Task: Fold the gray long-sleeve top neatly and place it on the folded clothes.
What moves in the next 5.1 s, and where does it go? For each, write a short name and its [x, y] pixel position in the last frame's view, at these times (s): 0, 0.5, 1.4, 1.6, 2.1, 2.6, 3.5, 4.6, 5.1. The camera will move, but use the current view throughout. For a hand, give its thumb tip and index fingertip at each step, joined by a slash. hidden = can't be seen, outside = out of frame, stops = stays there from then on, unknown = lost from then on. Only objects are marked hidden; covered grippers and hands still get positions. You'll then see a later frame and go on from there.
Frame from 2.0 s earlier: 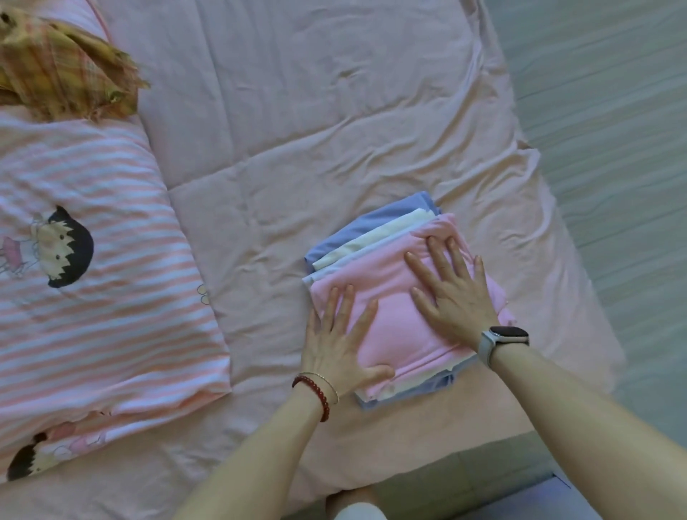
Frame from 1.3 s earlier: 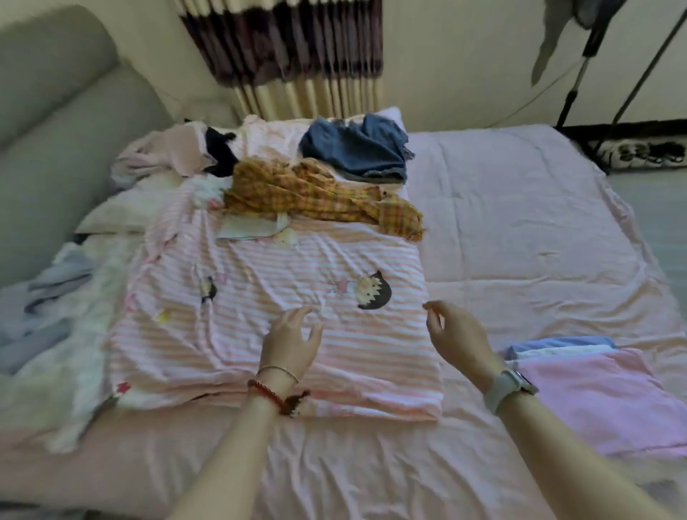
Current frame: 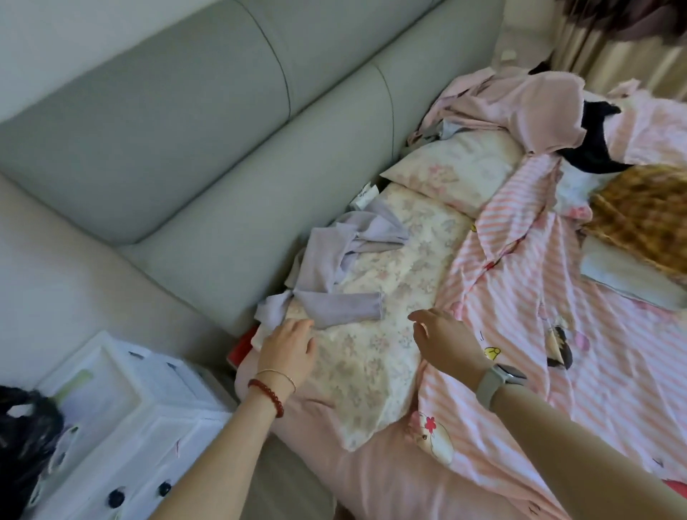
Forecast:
gray long-sleeve top: [333, 263] [350, 250] [493, 364] outside outside outside outside hidden hidden
left hand: [311, 330]/[310, 327] [347, 253]/[336, 222] [479, 319]/[480, 269] [674, 432]/[674, 374] outside outside outside unknown
right hand: [416, 320]/[406, 311] [392, 291]/[392, 280] [597, 344]/[583, 343] outside outside outside unknown

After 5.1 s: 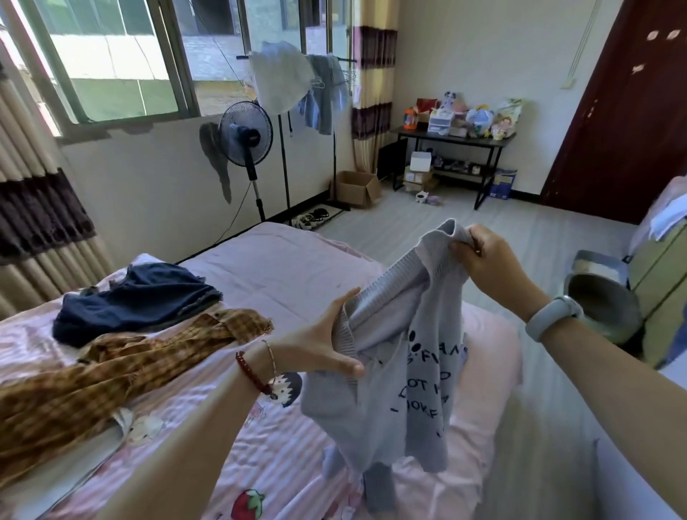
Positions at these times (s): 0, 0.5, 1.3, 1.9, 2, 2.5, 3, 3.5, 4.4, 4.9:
gray long-sleeve top: [403, 370] [407, 390] [376, 441] outside outside [219, 489] [221, 503] [218, 496] [247, 460] [255, 449]
left hand: [373, 371]/[363, 291] [352, 364]/[353, 341] [291, 331]/[277, 356] outside outside [104, 414]/[106, 422] outside [270, 503]/[249, 488] [273, 380]/[265, 375] [286, 360]/[279, 363]
right hand: [453, 243]/[457, 249] [460, 252]/[464, 260] [449, 319]/[456, 325] [516, 479]/[532, 515] [470, 478]/[481, 500] [197, 346]/[201, 339] [280, 486]/[279, 467] [325, 432]/[327, 437] [345, 363]/[344, 369] [346, 336]/[351, 334]

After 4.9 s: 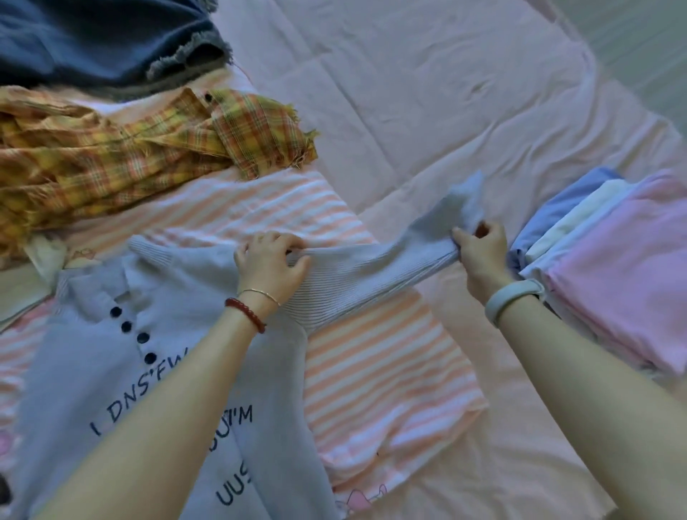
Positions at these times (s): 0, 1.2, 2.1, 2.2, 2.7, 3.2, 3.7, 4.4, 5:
gray long-sleeve top: [209, 413] [210, 427] [183, 442] [168, 456] [163, 470] [216, 422] [172, 467] outside [204, 425]
left hand: [310, 251]/[300, 246] outside outside outside outside outside outside [19, 413]/[27, 400] [200, 350]/[190, 316]
right hand: [453, 230]/[464, 226] [394, 461]/[388, 411] outside outside outside outside outside [191, 381]/[176, 394] [257, 272]/[278, 263]

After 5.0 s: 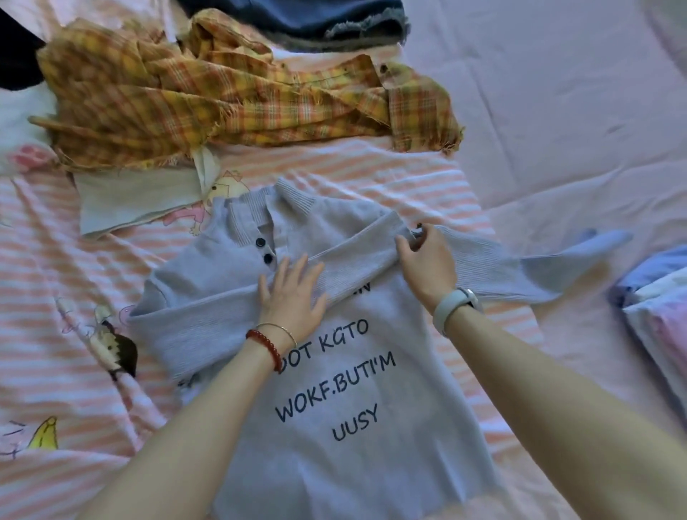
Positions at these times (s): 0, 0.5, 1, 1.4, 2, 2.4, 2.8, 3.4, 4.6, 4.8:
gray long-sleeve top: [322, 354] [325, 351] [360, 331] [407, 301] [332, 377] [325, 365] [325, 361] [315, 354] [315, 347] [315, 346]
left hand: [326, 288]/[320, 256] [423, 294]/[411, 260] [500, 264]/[494, 234] [508, 261]/[502, 232] [165, 298]/[254, 292] [223, 346]/[221, 352] [217, 339]/[218, 348] [166, 333]/[151, 327] [227, 309]/[217, 311] [216, 313]/[209, 312]
right hand: [401, 234]/[413, 233] [542, 280]/[547, 273] [585, 258]/[594, 265] [647, 247]/[654, 247] [307, 314]/[282, 281] [350, 346]/[336, 320] [407, 294]/[404, 262] [397, 269]/[402, 238] [377, 246]/[383, 246] [377, 243]/[385, 244]

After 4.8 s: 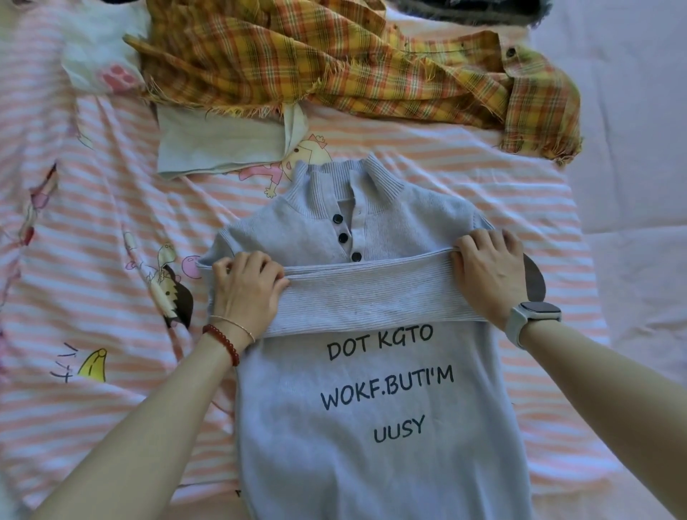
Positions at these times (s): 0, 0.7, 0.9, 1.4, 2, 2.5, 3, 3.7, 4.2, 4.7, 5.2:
gray long-sleeve top: [370, 341] [368, 335] [369, 334] [377, 413] [378, 414] [378, 408] [381, 410] [372, 270] [369, 318] [369, 313] [364, 314]
left hand: [276, 283]/[271, 282] [273, 219]/[256, 227] [262, 216]/[260, 211] [256, 418]/[269, 410] [290, 364]/[283, 323] [282, 336]/[276, 303] [277, 358]/[275, 334] [242, 202]/[235, 173] [261, 391]/[263, 374] [281, 306]/[264, 272] [355, 346]/[344, 305]
right hand: [462, 249]/[469, 251] [423, 199]/[435, 206] [434, 204]/[436, 201] [515, 370]/[494, 368] [439, 345]/[432, 302] [454, 308]/[434, 271] [468, 318]/[452, 286] [509, 181]/[513, 158] [477, 388]/[483, 371] [447, 298]/[446, 262] [483, 309]/[489, 319]

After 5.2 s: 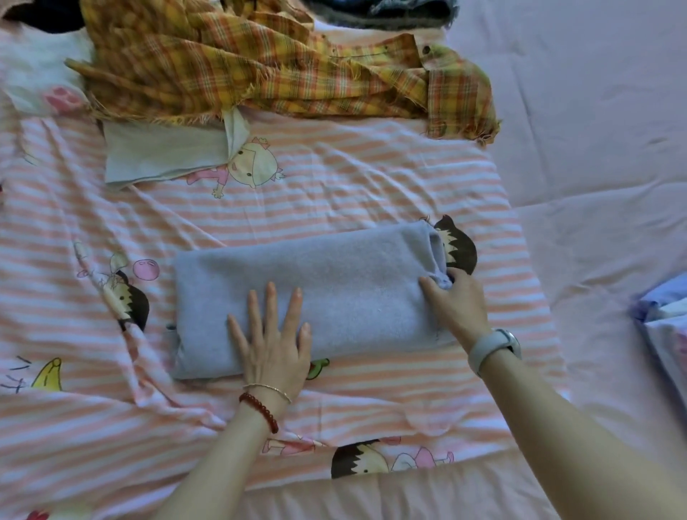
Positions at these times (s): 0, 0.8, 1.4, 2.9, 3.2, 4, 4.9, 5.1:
gray long-sleeve top: [317, 298] [249, 312] [239, 304] [234, 314] [230, 312] [235, 319] [225, 312] [225, 312]
left hand: [305, 324]/[294, 288] [171, 331]/[183, 315] [168, 304]/[165, 289] [168, 313]/[157, 341] [154, 311]/[155, 329] [224, 271]/[211, 264] [207, 277]/[200, 242] [217, 313]/[199, 280]
right hand: [425, 278]/[432, 288] [280, 268]/[286, 268] [270, 322]/[273, 287] [250, 343]/[245, 322] [231, 329]/[227, 279] [259, 314]/[259, 283] [235, 323]/[237, 295] [256, 328]/[254, 297]

